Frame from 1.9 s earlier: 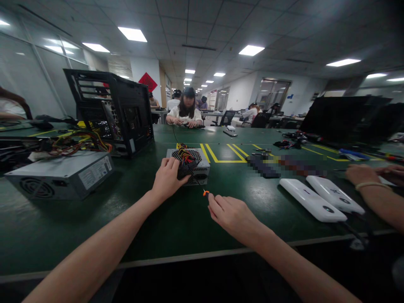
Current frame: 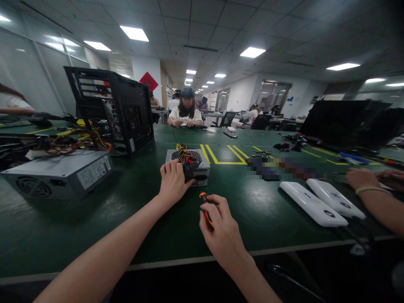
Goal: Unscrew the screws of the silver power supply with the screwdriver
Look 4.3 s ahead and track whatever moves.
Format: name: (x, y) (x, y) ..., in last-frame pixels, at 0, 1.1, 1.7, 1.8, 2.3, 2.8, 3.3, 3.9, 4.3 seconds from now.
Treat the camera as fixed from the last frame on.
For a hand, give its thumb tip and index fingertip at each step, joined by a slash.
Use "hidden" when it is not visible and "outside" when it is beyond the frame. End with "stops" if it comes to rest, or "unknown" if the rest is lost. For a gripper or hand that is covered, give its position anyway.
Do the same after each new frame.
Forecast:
right hand: (205, 213)/(200, 209) (209, 212)/(203, 202) (210, 211)/(208, 200) (209, 209)/(208, 200) (207, 210)/(204, 202) stops

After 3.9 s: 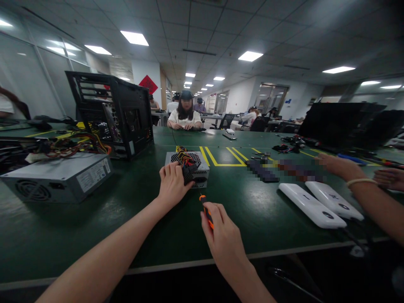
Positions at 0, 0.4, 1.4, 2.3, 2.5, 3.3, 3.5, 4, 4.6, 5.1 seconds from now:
orange and black screwdriver: (206, 208) (205, 208) (207, 206) (207, 205) (208, 206) (207, 206) (207, 205) (217, 207) (224, 206) (222, 207)
right hand: (207, 214)/(202, 206) (206, 215)/(202, 207) (206, 212)/(205, 204) (207, 214)/(204, 205) (208, 212)/(204, 204) (208, 213)/(203, 203) (207, 213)/(204, 205) (218, 213)/(215, 203) (226, 212)/(222, 203) (222, 214)/(217, 205)

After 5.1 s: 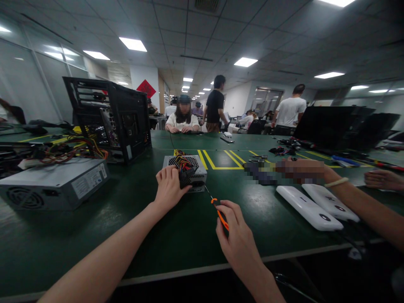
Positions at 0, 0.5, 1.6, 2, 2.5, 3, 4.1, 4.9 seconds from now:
left hand: (189, 185)/(180, 172) (188, 186)/(181, 173) (195, 189)/(198, 169) (197, 187)/(199, 172) (197, 187)/(200, 178) (197, 187)/(200, 178) (202, 198)/(205, 191) (201, 196)/(203, 189)
right hand: (221, 219)/(215, 209) (223, 212)/(219, 206) (223, 212)/(223, 208) (219, 212)/(221, 207) (215, 214)/(216, 208) (215, 222)/(209, 219) (216, 216)/(211, 209) (219, 217)/(213, 211)

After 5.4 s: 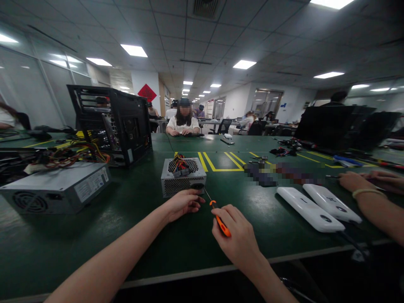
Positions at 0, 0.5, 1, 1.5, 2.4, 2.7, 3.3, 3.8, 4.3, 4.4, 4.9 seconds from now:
right hand: (217, 219)/(212, 213) (218, 217)/(213, 212) (221, 215)/(216, 209) (223, 217)/(217, 209) (221, 215)/(219, 208) (220, 218)/(214, 215) (220, 216)/(214, 211) (221, 215)/(218, 207) stops

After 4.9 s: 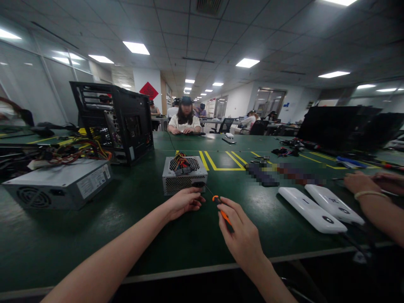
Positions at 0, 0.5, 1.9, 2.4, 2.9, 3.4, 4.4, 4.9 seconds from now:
orange and black screwdriver: (222, 209) (221, 209) (223, 209) (229, 202) (210, 208) (206, 206) (199, 212) (201, 213)
right hand: (223, 215)/(218, 207) (221, 214)/(218, 206) (222, 212)/(222, 205) (231, 206)/(228, 200) (212, 215)/(208, 208) (209, 218)/(201, 211) (200, 219)/(195, 217) (202, 218)/(197, 220)

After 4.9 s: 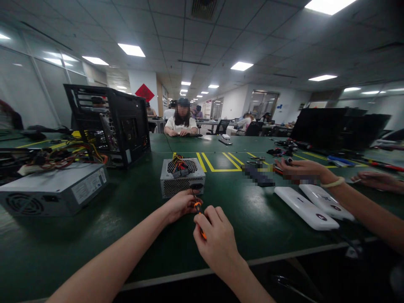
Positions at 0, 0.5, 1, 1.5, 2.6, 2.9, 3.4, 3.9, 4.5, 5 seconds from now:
orange and black screwdriver: (200, 215) (200, 215) (200, 216) (201, 215) (201, 217) (201, 217) (201, 218) (201, 217) (202, 217) (215, 215)
right hand: (201, 220)/(196, 222) (202, 222)/(197, 223) (199, 220)/(195, 217) (198, 221)/(195, 215) (201, 223)/(195, 220) (201, 222)/(196, 216) (205, 226)/(195, 220) (202, 224)/(195, 219) (200, 222)/(197, 212) (213, 216)/(210, 211)

